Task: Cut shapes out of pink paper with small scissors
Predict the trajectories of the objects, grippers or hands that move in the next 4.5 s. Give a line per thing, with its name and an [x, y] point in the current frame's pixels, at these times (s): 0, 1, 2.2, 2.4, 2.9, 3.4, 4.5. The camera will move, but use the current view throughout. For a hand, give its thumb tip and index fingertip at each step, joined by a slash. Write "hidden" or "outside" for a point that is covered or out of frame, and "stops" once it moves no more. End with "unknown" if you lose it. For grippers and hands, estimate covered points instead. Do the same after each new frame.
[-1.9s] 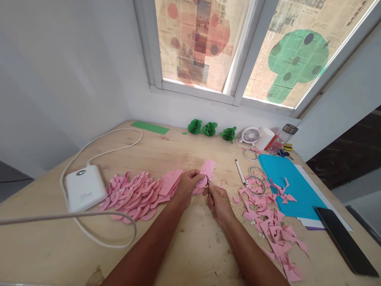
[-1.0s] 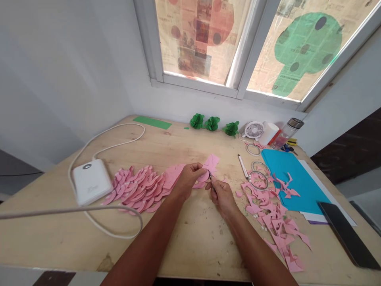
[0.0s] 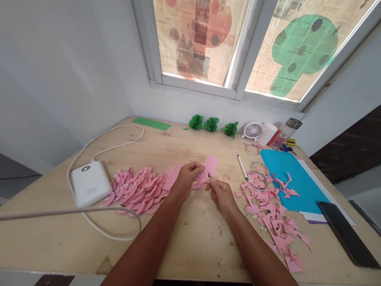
small dark scissors: [210, 180] [218, 187] [217, 184] [217, 185] [217, 184] [218, 186] [218, 189]
left hand: [206, 169]/[203, 173] [214, 174]/[210, 179] [213, 173]/[213, 176] [214, 174]/[213, 176] [215, 173]/[213, 177] [214, 174]/[213, 175] [213, 172]/[214, 170]
right hand: [212, 179]/[208, 190] [217, 176]/[218, 189] [217, 176]/[212, 185] stops

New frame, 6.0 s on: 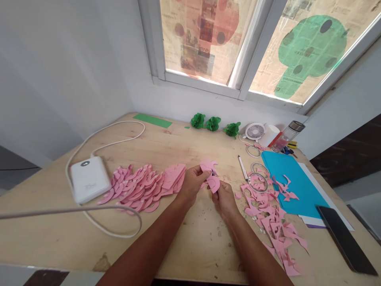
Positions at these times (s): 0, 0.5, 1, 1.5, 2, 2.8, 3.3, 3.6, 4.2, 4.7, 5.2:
left hand: [213, 173]/[214, 170] [211, 171]/[213, 168] [211, 172]/[212, 172] [210, 171]/[208, 173] stops

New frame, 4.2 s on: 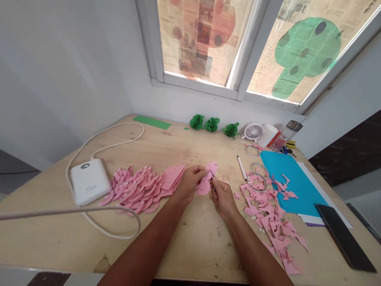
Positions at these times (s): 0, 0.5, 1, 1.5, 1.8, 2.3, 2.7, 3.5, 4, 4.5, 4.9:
folded pink paper piece: [207, 178] [207, 178] [208, 180] [209, 181] [213, 181] [215, 180] [215, 180] [211, 180] [207, 182] [205, 184] [202, 184]

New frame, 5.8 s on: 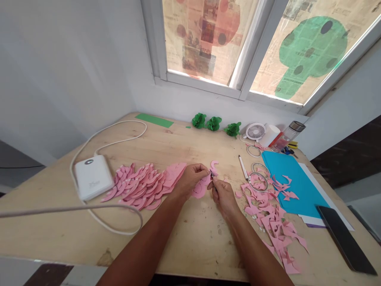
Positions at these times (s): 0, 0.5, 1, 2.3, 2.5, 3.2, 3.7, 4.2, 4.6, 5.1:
small dark scissors: [212, 179] [212, 179] [211, 180] [221, 177] [223, 177] [221, 177] stops
folded pink paper piece: [202, 184] [200, 185] [199, 185] [209, 177] [210, 177] [216, 174] [209, 165] stops
left hand: [211, 173]/[208, 176] [209, 174]/[207, 179] [208, 174]/[206, 178] [208, 166]/[205, 167] [208, 166]/[205, 167] [216, 172]/[213, 173] [210, 168]/[207, 167] stops
right hand: [215, 178]/[210, 189] [214, 178]/[209, 190] [213, 178]/[209, 190] [213, 180]/[213, 181] [214, 179]/[215, 178] unknown

